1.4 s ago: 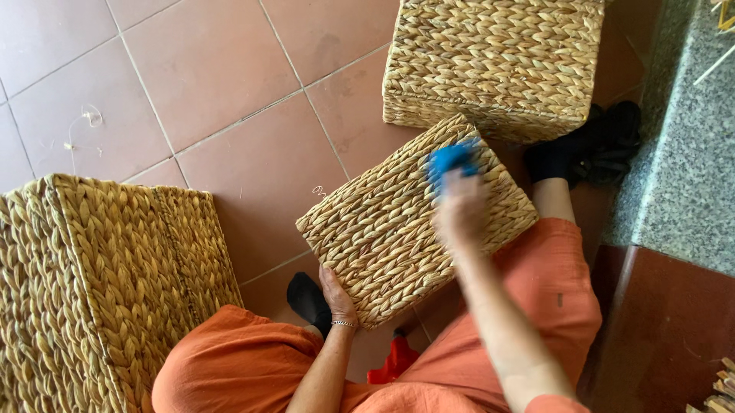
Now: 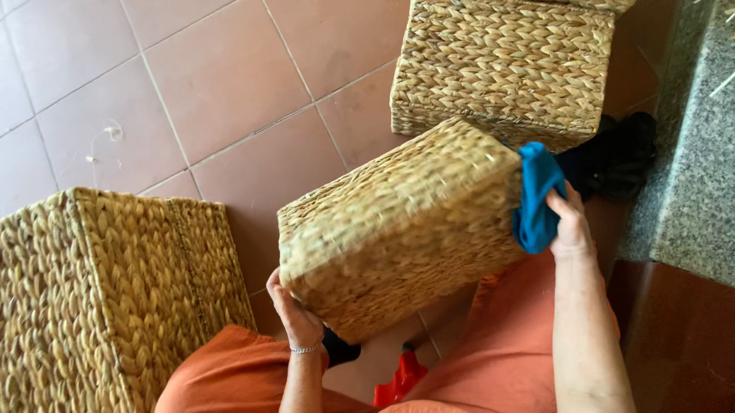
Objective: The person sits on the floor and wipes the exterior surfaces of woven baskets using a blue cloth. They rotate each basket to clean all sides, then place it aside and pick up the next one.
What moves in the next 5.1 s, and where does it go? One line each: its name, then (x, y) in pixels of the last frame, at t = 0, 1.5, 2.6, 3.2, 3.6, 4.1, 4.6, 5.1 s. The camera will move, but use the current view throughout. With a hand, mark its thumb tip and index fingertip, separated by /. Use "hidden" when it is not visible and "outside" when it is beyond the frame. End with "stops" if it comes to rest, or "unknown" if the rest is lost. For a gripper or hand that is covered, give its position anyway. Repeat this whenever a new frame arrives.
small rectangular woven basket: (402, 227) (424, 214) (429, 206) (423, 212) (424, 207) (418, 217) (427, 211) (425, 214)
blue cloth: (537, 197) (531, 172) (379, 230) (509, 167) (368, 287) (511, 168) (360, 267) (436, 195)
left hand: (278, 284)/(284, 266) (328, 269)/(319, 256) (321, 266)/(322, 244) (323, 264)/(320, 249) (325, 271)/(328, 247) (325, 263)/(320, 250) (319, 266)/(322, 246) (318, 266)/(323, 247)
right hand: (548, 185)/(545, 167) (523, 185)/(533, 173) (371, 243)/(369, 244) (501, 175)/(516, 159) (356, 296)/(351, 289) (502, 181)/(518, 170) (382, 271)/(384, 264) (423, 210)/(426, 207)

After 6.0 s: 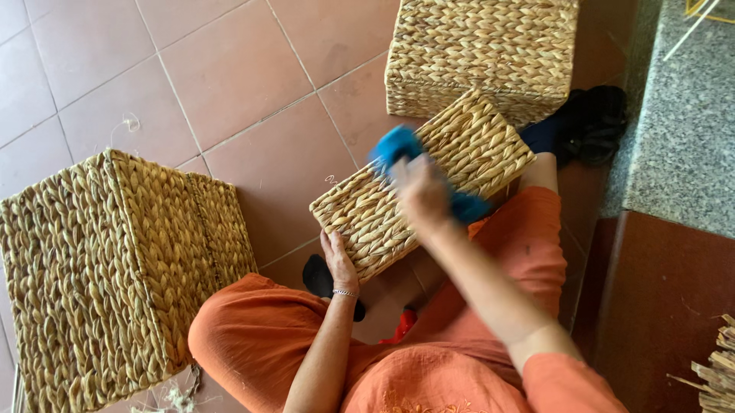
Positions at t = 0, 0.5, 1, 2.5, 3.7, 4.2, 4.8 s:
small rectangular woven basket: (423, 184) (411, 189) (423, 183) (425, 183) (421, 181) (425, 182) (411, 193)
blue cloth: (404, 157) (456, 150) (406, 182) (436, 164) (394, 210) (476, 163) (525, 150)
left hand: (331, 232)/(324, 224) (334, 230)/(327, 222) (333, 233)/(325, 225) (334, 232)/(328, 222) (325, 235)/(322, 222) (330, 233)/(325, 224) (322, 245)/(323, 240)
right hand: (396, 172)/(405, 171) (468, 135)/(474, 126) (404, 197)/(421, 185) (459, 170)/(461, 161) (404, 237)/(400, 228) (498, 179)/(498, 167) (527, 143)/(529, 134)

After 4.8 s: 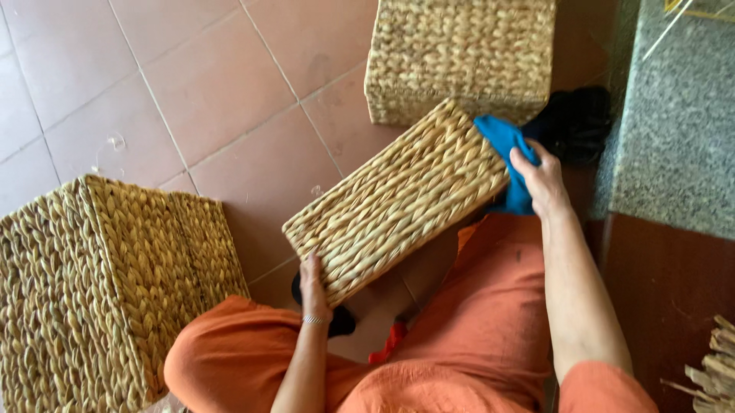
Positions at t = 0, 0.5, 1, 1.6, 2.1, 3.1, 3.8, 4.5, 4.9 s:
small rectangular woven basket: (397, 202) (433, 179) (381, 213) (393, 194) (386, 215) (402, 198) (407, 194) (400, 206) (395, 216)
blue cloth: (509, 155) (438, 195) (358, 234) (321, 253) (369, 181) (324, 269) (328, 260) (358, 237) (404, 187)
left hand: (310, 258)/(313, 251) (331, 243)/(335, 238) (285, 212)/(296, 219) (293, 209)/(305, 218) (292, 210)/(304, 222) (301, 215)/(311, 231) (301, 214)/(312, 228) (297, 213)/(307, 231) (304, 211)/(310, 229)
right hand: (510, 148)/(512, 138) (443, 244)/(444, 211) (389, 246)/(376, 237) (351, 273)/(332, 259) (370, 203)/(370, 195) (346, 293)/(331, 276) (360, 271)/(348, 254) (388, 264)/(380, 251) (447, 186)/(436, 182)

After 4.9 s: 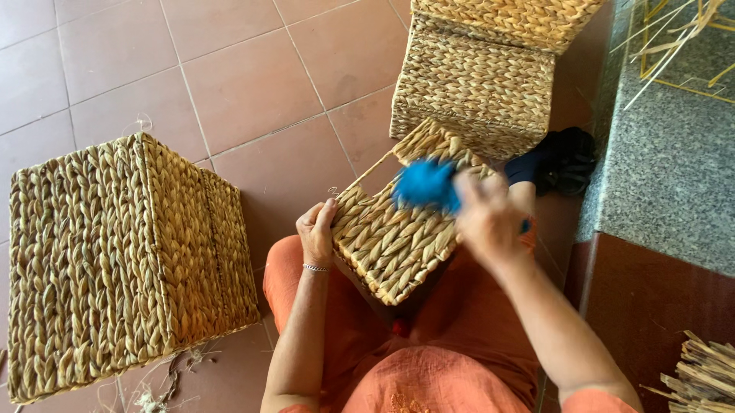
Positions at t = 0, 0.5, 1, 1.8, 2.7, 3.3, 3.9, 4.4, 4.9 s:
small rectangular woven basket: (413, 216) (418, 207) (410, 216) (415, 223) (415, 219) (423, 213) (422, 199) (436, 200) (415, 223)
blue cloth: (431, 186) (362, 275) (475, 163) (440, 152) (440, 157) (445, 140) (423, 203) (363, 241) (484, 157)
left hand: (332, 202)/(334, 220) (324, 201)/(328, 219) (329, 200)/(336, 213) (336, 207)/(341, 222) (337, 205)/(344, 221) (349, 200)/(354, 200) (346, 193)/(354, 197) (337, 203)/(343, 216) (329, 211)/(330, 227)
right hand: (467, 189)/(460, 183) (387, 282)/(376, 271) (490, 190)/(491, 166) (458, 155)/(466, 141) (445, 174)/(447, 167) (461, 151)/(472, 155) (464, 221)/(451, 202) (388, 267)/(380, 249) (495, 168)/(508, 153)

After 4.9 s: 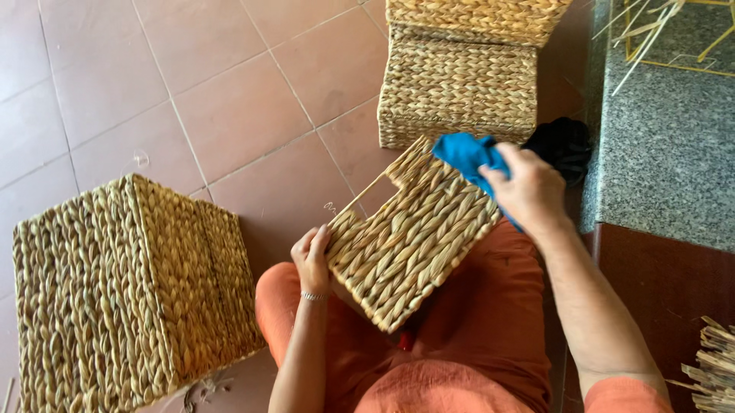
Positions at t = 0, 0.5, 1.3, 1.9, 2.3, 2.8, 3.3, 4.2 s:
small rectangular woven basket: (411, 232) (391, 248) (400, 224) (363, 211) (355, 221) (395, 213) (396, 201) (409, 201)
blue cloth: (471, 158) (475, 220) (468, 193) (439, 176) (462, 182) (495, 187) (331, 246) (327, 224)
left hand: (323, 228)/(326, 245) (298, 240)/(302, 242) (334, 278)/(318, 254) (282, 245)/(272, 240) (272, 245)/(258, 244) (325, 254)/(303, 242) (302, 247)/(292, 237) (310, 253)/(299, 243)
right hand: (484, 168)/(495, 151) (463, 205)/(464, 195) (467, 215)/(474, 194) (440, 192)/(450, 177) (462, 170)/(463, 164) (492, 185)/(503, 177) (337, 252)/(336, 249) (337, 244)/(331, 230)

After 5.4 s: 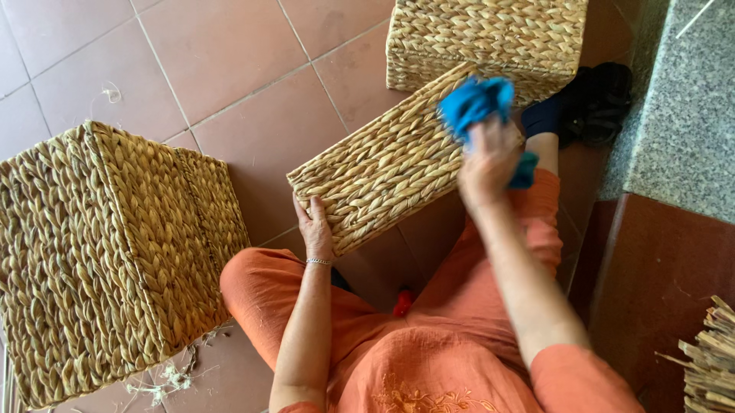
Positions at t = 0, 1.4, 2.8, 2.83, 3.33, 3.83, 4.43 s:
small rectangular woven basket: (400, 158) (416, 188) (437, 208) (437, 209) (433, 212) (431, 212) (431, 203)
blue cloth: (478, 110) (494, 150) (393, 245) (395, 242) (497, 147) (487, 177) (375, 261)
left hand: (316, 198)/(296, 187) (336, 243)/(311, 227) (373, 259)/(361, 266) (373, 259)/(360, 268) (366, 244)/(360, 263) (360, 237)/(355, 251) (336, 217)/(328, 235)
right hand: (470, 140)/(467, 134) (502, 175)/(502, 161) (406, 262)/(403, 261) (407, 260)/(404, 259) (492, 179)/(486, 174) (509, 189)/(516, 198) (381, 278)/(376, 275)

